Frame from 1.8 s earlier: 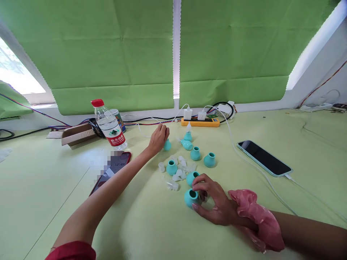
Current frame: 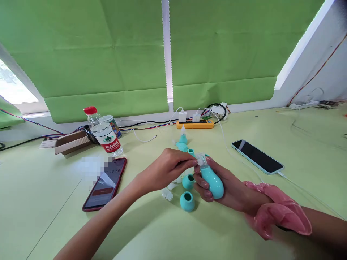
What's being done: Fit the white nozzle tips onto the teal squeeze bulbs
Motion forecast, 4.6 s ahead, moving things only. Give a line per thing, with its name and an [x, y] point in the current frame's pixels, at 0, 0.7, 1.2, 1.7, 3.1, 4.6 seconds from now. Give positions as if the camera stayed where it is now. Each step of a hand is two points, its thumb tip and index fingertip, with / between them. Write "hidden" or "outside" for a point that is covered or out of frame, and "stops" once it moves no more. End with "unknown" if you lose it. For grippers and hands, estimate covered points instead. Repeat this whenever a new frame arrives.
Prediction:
teal squeeze bulb: [213, 182] [217, 188] [217, 182] [215, 185] [212, 184] [212, 196]
left hand: [197, 165]/[198, 173] [199, 167]/[203, 167] [198, 166]/[203, 168] [195, 169]/[196, 173] [196, 165]/[193, 173] [209, 183]/[188, 198]
right hand: [204, 156]/[200, 174] [203, 160]/[201, 181] [207, 157]/[203, 175] [205, 159]/[202, 179] [201, 160]/[199, 180] [196, 201]/[199, 203]

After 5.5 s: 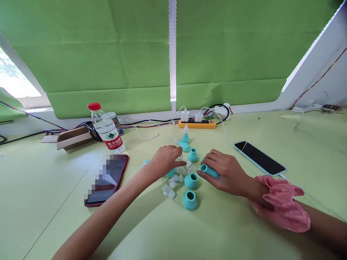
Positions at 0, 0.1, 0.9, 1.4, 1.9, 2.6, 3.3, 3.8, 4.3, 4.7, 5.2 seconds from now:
teal squeeze bulb: [209, 171] [209, 169] [210, 149] stops
teal squeeze bulb: [145, 165] [145, 165] [168, 180] [193, 197] [210, 212] [213, 184] [223, 189] [220, 186] [218, 188] [219, 185] [216, 184]
left hand: [186, 164]/[179, 158] [185, 168]/[179, 161] [178, 146]/[179, 150] [165, 147]/[162, 167] [195, 149]/[191, 178] [195, 158]/[196, 165] [208, 168]/[210, 175] [209, 167]/[215, 170] [206, 168]/[210, 176] [209, 164]/[211, 167] [207, 167]/[211, 174]
right hand: [199, 174]/[202, 170] [199, 171]/[203, 168] [207, 144]/[208, 144] [203, 210]/[190, 183] [195, 202]/[187, 195] [204, 166]/[198, 174] [216, 165]/[208, 180] [215, 167]/[210, 181] [213, 171]/[210, 185] [215, 163]/[209, 177] [213, 168]/[207, 180]

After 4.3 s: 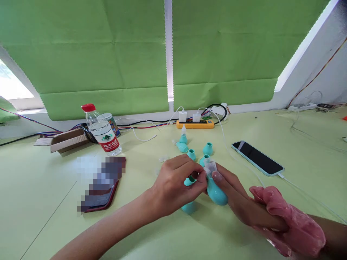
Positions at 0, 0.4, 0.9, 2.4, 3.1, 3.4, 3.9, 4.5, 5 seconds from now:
teal squeeze bulb: [216, 191] [218, 188] [215, 187] [219, 191] [216, 192] [218, 186] [215, 187] [214, 183] [211, 190]
left hand: [204, 171]/[208, 179] [206, 166]/[209, 169] [205, 170]/[209, 177] [199, 172]/[205, 174] [198, 174]/[203, 178] [196, 169]/[201, 170] [194, 173]/[192, 180] [172, 163]/[174, 165] [198, 158]/[185, 178]
right hand: [211, 173]/[208, 188] [213, 165]/[207, 180] [211, 170]/[206, 182] [202, 165]/[204, 187] [200, 167]/[203, 188] [204, 161]/[204, 181] [202, 163]/[203, 182] [199, 175]/[200, 179] [192, 189]/[202, 196]

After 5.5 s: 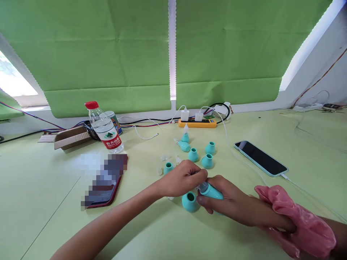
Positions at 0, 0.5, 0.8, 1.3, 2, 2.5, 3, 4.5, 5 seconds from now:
teal squeeze bulb: [210, 148] [210, 148] [210, 148] [210, 148] [207, 149] [201, 148] hidden [200, 146] [200, 146]
teal squeeze bulb: [211, 192] [213, 195] [208, 166] [207, 163] [205, 163] [205, 163] [205, 163] hidden hidden
teal squeeze bulb: [169, 168] hidden hidden hidden [170, 151] [156, 148] [160, 155] [155, 152] [155, 152]
teal squeeze bulb: [184, 146] [184, 146] [184, 146] [184, 146] [184, 146] [184, 146] [181, 145] [193, 161] [194, 158]
left hand: [208, 174]/[192, 184] [193, 150]/[182, 166] [184, 165]/[179, 160] [187, 156]/[188, 157] [173, 154]/[171, 149] [158, 145]/[158, 142] [163, 149]/[160, 151] [177, 152]/[178, 154] [186, 156]/[187, 156]
right hand: [196, 199]/[208, 207] [200, 199]/[205, 200] [199, 166]/[200, 167] [202, 164]/[203, 160] [206, 152]/[206, 144] [198, 148]/[198, 143] [182, 149]/[184, 145] [188, 163]/[187, 163] [188, 159]/[193, 164]

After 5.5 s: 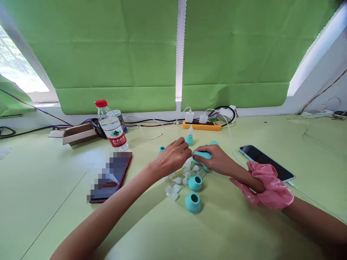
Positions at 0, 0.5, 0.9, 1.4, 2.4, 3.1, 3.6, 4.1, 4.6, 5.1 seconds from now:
teal squeeze bulb: [202, 155] [202, 157] [201, 159] [203, 155] [203, 161] [203, 160] [204, 161] [203, 165] [200, 175] [193, 149]
translucent nozzle collar: [191, 155] [192, 154] [191, 157] [192, 152] [192, 158] [191, 159] [191, 160] [187, 159] [183, 159] [169, 145]
left hand: [192, 154]/[188, 156] [188, 153]/[187, 157] [190, 159]/[191, 159] [187, 154]/[192, 155] [186, 157]/[187, 160] [185, 158]/[185, 162] [175, 158]/[175, 160] [195, 153]/[186, 164] [188, 145]/[179, 162] [171, 149]/[168, 146]
right hand: [194, 156]/[196, 161] [194, 157]/[193, 159] [194, 161]/[191, 160] [195, 157]/[193, 157] [196, 163]/[193, 162] [194, 161]/[196, 166] [197, 167]/[198, 166] [191, 167]/[195, 170] [191, 180]/[192, 177] [188, 150]/[187, 145]

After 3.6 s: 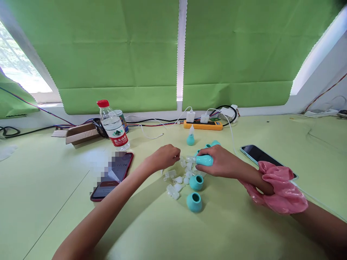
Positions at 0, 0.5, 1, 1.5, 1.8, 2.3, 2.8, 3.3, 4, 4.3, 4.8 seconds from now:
teal squeeze bulb: [204, 160] [204, 165] [201, 174] [194, 148] [187, 150] stops
teal squeeze bulb: [191, 140] [191, 140] [191, 140] [191, 140] [191, 140] [191, 140] [191, 132] [203, 171] [206, 169] [214, 170] [214, 166]
white nozzle tip: [192, 130] [192, 130] [192, 130] [192, 130] [192, 130] [192, 130] [199, 119] [193, 156] [184, 151] hidden hidden
translucent nozzle collar: [191, 160] [188, 159] [183, 158] [170, 145] [158, 144] [156, 156] [164, 161] hidden hidden hidden hidden
left hand: [176, 158]/[176, 160] [196, 153]/[187, 163] [189, 144]/[180, 161] [172, 148]/[169, 146] [159, 147]/[154, 147] [154, 164]/[159, 155] [157, 159]/[163, 147] [190, 147]/[186, 165] [185, 141]/[177, 157] [186, 168]/[184, 163] [193, 153]/[190, 151]
right hand: [198, 167]/[199, 165] [192, 166]/[196, 169] [192, 179]/[193, 176] [189, 149]/[188, 145] [186, 148]/[185, 145] [189, 138]/[194, 128] [192, 127]/[194, 129] [195, 173]/[197, 176] [197, 175]/[204, 176] [197, 163]/[196, 168] [201, 149]/[202, 164]

